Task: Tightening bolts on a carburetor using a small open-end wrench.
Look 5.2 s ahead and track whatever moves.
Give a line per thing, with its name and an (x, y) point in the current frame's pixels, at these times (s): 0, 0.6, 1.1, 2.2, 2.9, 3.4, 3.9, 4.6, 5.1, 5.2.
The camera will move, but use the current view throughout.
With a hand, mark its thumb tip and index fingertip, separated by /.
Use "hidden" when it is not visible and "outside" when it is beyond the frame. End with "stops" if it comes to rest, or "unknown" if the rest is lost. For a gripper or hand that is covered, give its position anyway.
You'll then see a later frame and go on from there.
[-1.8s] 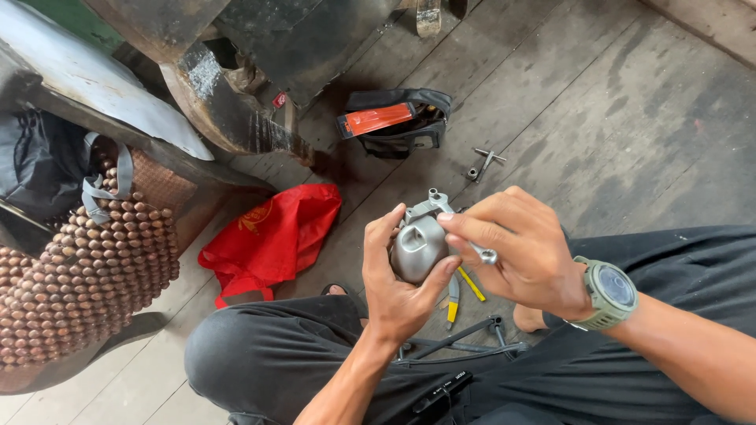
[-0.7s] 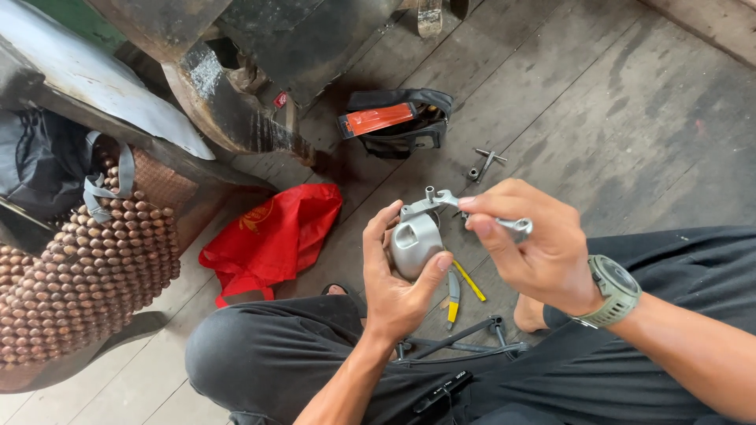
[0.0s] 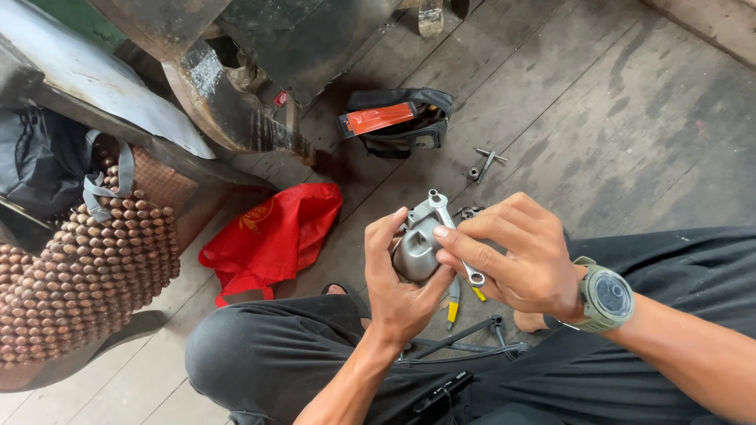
small silver open-end wrench: (457, 241) (492, 187) (499, 190) (490, 181) (482, 216) (467, 235) (481, 214) (502, 181) (490, 189) (485, 193)
left hand: (456, 258)/(400, 209) (448, 269)/(405, 209) (447, 262)/(397, 204) (443, 269)/(403, 208) (452, 261)/(396, 204) (460, 264)/(400, 208) (447, 263)/(398, 206) (416, 253)/(400, 199) (385, 235)/(404, 198) (395, 240)/(402, 199)
right hand: (449, 255)/(436, 238) (498, 180)/(476, 176) (498, 188)/(487, 181) (501, 171)/(479, 173) (474, 219)/(467, 211) (457, 242)/(451, 233) (477, 213)/(467, 201) (507, 170)/(486, 173) (490, 184)/(475, 188) (483, 190)/(470, 193)

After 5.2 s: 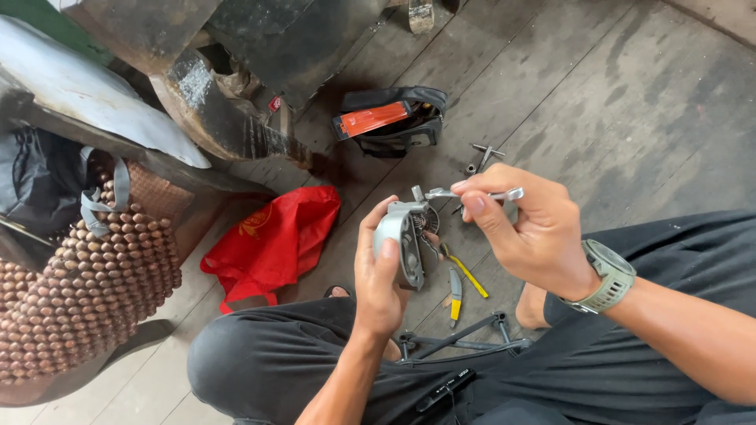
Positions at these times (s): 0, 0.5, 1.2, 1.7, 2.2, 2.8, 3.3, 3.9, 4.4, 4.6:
silver metal carburetor: (402, 242) (415, 240) (407, 243) (402, 241) (407, 241) (420, 245) (414, 244) stops
small silver open-end wrench: (475, 195) (461, 218) (469, 172) (488, 183) (470, 219) (475, 182) (480, 201) (464, 229) (470, 184) (484, 173)
left hand: (387, 244)/(395, 201) (448, 261)/(388, 203) (414, 249)/(402, 197) (413, 250)/(396, 208) (416, 250)/(398, 205) (400, 239)/(414, 206) (394, 238)/(408, 203) (398, 234)/(401, 202) (396, 237)/(412, 205) (392, 237)/(410, 208)
right hand: (473, 191)/(460, 195) (447, 219)/(438, 212) (481, 158)/(454, 169) (497, 175)/(471, 180) (463, 225)/(448, 216) (488, 167)/(457, 180) (481, 195)/(459, 197) (457, 230)/(440, 219) (478, 170)/(449, 186) (497, 156)/(467, 173)

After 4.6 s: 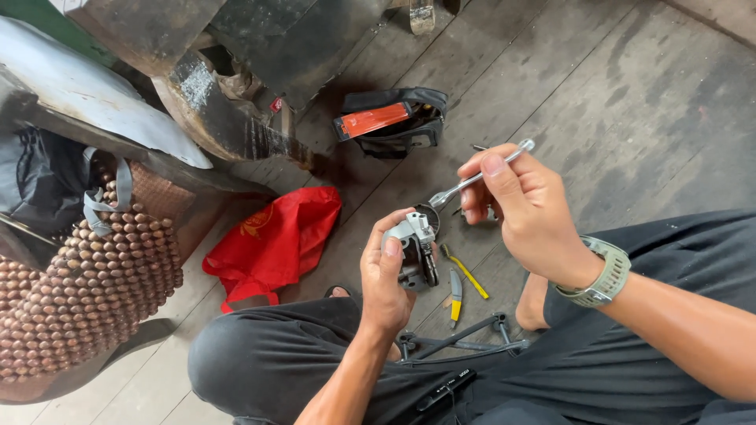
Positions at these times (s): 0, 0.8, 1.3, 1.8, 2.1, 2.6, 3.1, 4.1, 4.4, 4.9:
small silver open-end wrench: (481, 176) (470, 226) (476, 183) (472, 212) (461, 232) (466, 189) (475, 202) (466, 191) (477, 188) (458, 238)
right hand: (493, 159)/(464, 176) (467, 227)/(445, 222) (479, 174)/(456, 183) (465, 209)/(448, 212) (447, 232)/(434, 225) (469, 181)/(442, 190) (470, 199)/(453, 201) (465, 183)/(439, 193) (474, 182)/(453, 191) (442, 237)/(431, 232)

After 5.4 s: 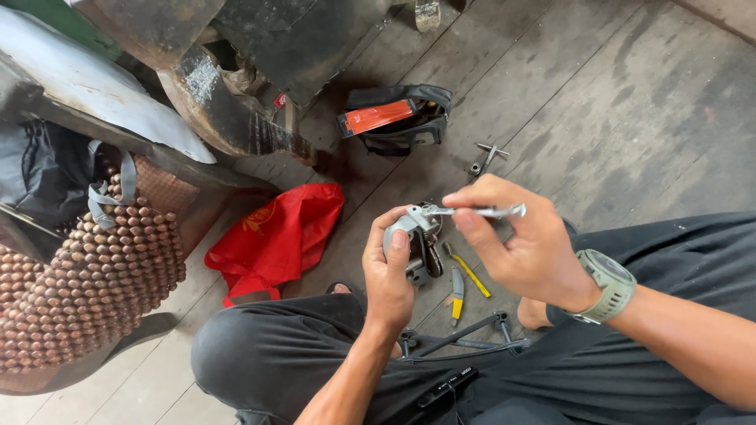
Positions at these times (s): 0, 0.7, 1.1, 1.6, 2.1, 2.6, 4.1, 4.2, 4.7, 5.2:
small silver open-end wrench: (474, 211) (483, 179) (478, 200) (468, 235) (475, 195) (482, 172) (466, 223) (460, 227) (473, 189) (485, 182)
left hand: (391, 230)/(403, 207) (396, 237)/(420, 212) (387, 230)/(407, 209) (396, 229)/(401, 206) (392, 231)/(411, 208) (395, 233)/(419, 210) (399, 227)/(399, 205) (402, 228)/(398, 204) (397, 227)/(405, 205) (400, 230)/(404, 207)
right hand: (462, 210)/(448, 201) (479, 171)/(462, 174) (474, 200)/(457, 191) (453, 236)/(445, 232) (468, 195)/(451, 193) (491, 158)/(464, 167) (460, 225)/(445, 214) (453, 230)/(441, 218) (476, 186)/(452, 189) (485, 173)/(463, 181)

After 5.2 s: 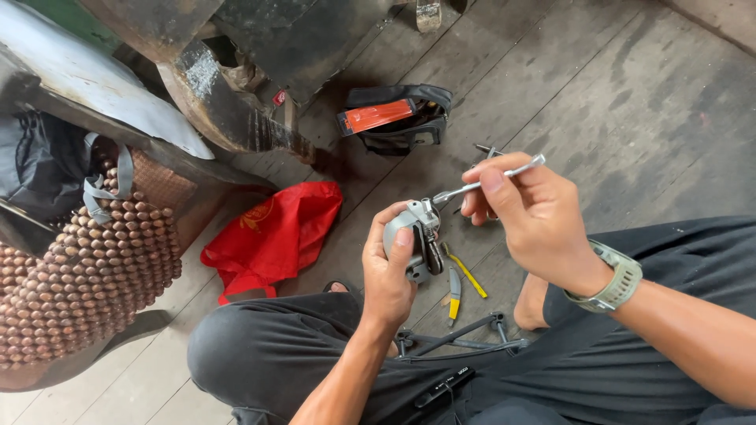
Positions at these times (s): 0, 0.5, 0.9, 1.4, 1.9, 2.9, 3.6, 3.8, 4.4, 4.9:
small silver open-end wrench: (488, 181) (471, 211) (461, 223) (454, 234) (471, 197) (476, 213) (471, 208) (471, 187) (479, 198) (454, 239)
left hand: (401, 228)/(405, 205) (424, 227)/(399, 205) (434, 228)/(401, 208) (436, 230)/(399, 208) stops
right hand: (488, 172)/(465, 180) (462, 209)/(448, 205) (450, 223)/(439, 216) (441, 240)/(430, 228) (468, 197)/(449, 195) (465, 212)/(454, 208) (461, 203)/(444, 205) (472, 183)/(451, 191) (469, 197)/(459, 197) (440, 242)/(429, 232)

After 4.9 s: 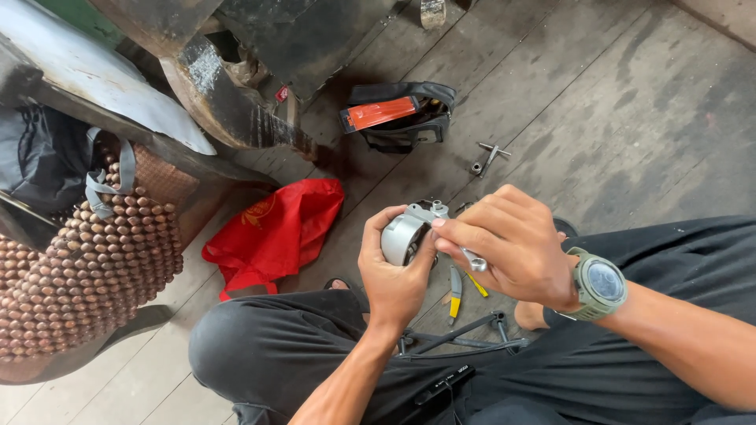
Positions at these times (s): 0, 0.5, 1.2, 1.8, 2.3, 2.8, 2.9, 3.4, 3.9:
small silver open-end wrench: (457, 238) (477, 189) (488, 195) (451, 230) (473, 183) (495, 172) (494, 180) (474, 226) (475, 210)
right hand: (443, 241)/(432, 231) (474, 187)/(455, 186) (479, 194)/(466, 193) (443, 230)/(432, 223) (470, 179)/(452, 182) (491, 166)/(473, 175) (486, 175)/(470, 182) (458, 225)/(449, 220) (464, 207)/(446, 204)

